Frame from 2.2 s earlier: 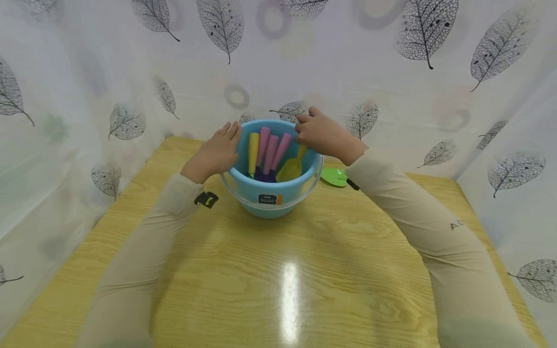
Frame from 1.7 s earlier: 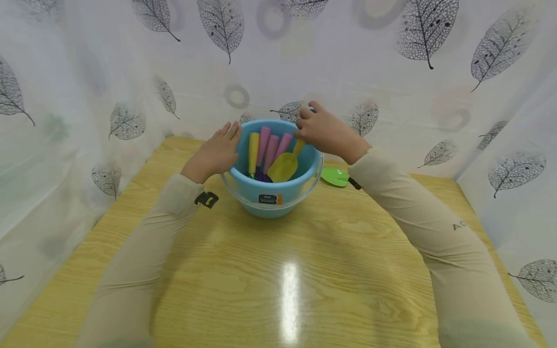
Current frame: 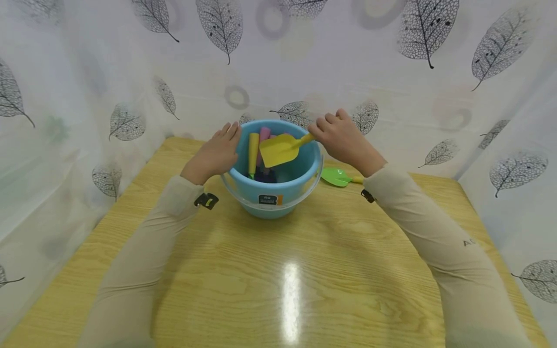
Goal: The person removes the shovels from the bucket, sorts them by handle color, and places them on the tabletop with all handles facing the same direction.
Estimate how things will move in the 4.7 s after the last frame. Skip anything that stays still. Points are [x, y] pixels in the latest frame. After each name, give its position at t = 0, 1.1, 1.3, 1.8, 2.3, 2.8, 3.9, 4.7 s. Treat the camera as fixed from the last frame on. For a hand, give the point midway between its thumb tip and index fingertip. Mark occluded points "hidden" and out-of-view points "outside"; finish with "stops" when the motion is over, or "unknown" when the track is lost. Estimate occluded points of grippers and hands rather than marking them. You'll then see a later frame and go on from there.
yellow toy shovel: [302, 141] [307, 138] [310, 136] [317, 134] [328, 133] [342, 136] [362, 148] [360, 165]
right hand: [315, 132] [321, 136] [323, 135] [331, 136] [342, 135] [356, 136] [374, 150] [371, 167]

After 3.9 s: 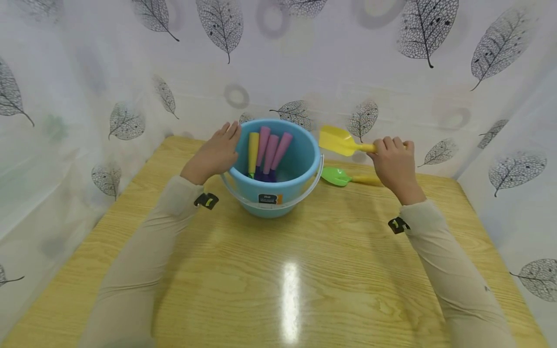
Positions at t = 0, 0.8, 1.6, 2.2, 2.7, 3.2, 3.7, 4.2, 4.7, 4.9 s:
yellow toy shovel: [362, 147] [360, 164] [354, 177] [354, 185] [352, 188] [351, 189] stops
right hand: [374, 150] [371, 167] [366, 179] [364, 187] [362, 191] stops

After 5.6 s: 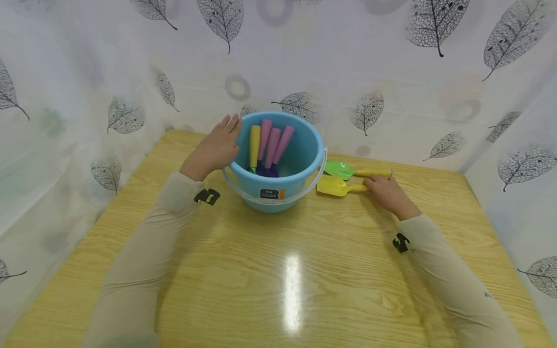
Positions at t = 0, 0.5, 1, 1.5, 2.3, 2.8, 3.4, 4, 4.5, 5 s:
right hand: [364, 190] [367, 191] [366, 191] [365, 191] [366, 191] [368, 191] [371, 187] [372, 182] [372, 178] [375, 170]

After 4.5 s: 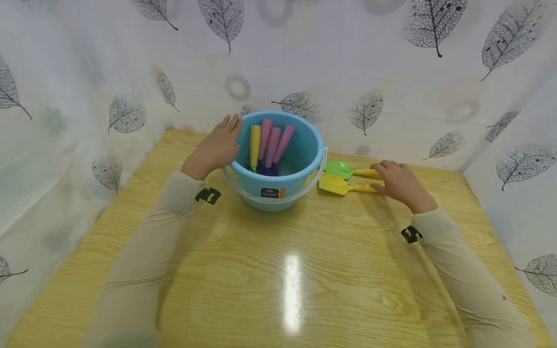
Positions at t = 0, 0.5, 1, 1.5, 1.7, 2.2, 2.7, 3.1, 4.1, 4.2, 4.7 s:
right hand: [372, 178] [374, 169] [374, 156] [363, 144] [357, 139] [336, 128] [309, 129] [284, 131] [256, 145] [255, 147] [252, 154]

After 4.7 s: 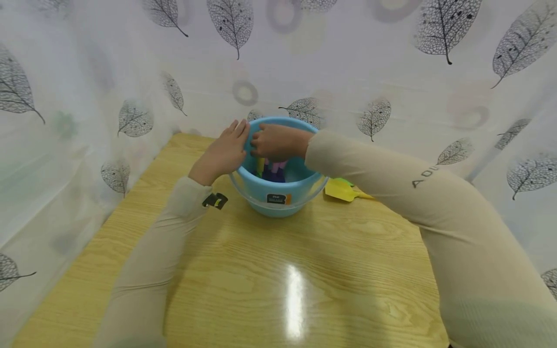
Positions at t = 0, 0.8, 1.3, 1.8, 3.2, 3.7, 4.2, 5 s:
green pointed trowel with yellow handle: [260, 167] [263, 167] [265, 168] [271, 167] [277, 170] [288, 159] [295, 155] [302, 147]
right hand: [259, 158] [264, 156] [261, 157] [271, 157] [282, 159] [300, 144] [306, 145] [317, 142]

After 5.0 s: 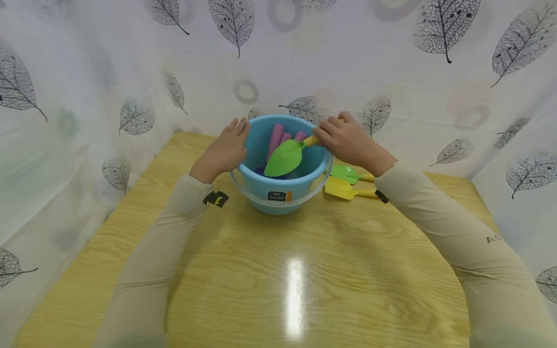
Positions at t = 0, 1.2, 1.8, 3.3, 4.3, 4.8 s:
green pointed trowel with yellow handle: [302, 145] [333, 120] [352, 122] [382, 142] [381, 172] [371, 190]
right hand: [317, 140] [355, 114] [375, 117] [404, 145] [402, 177] [389, 192]

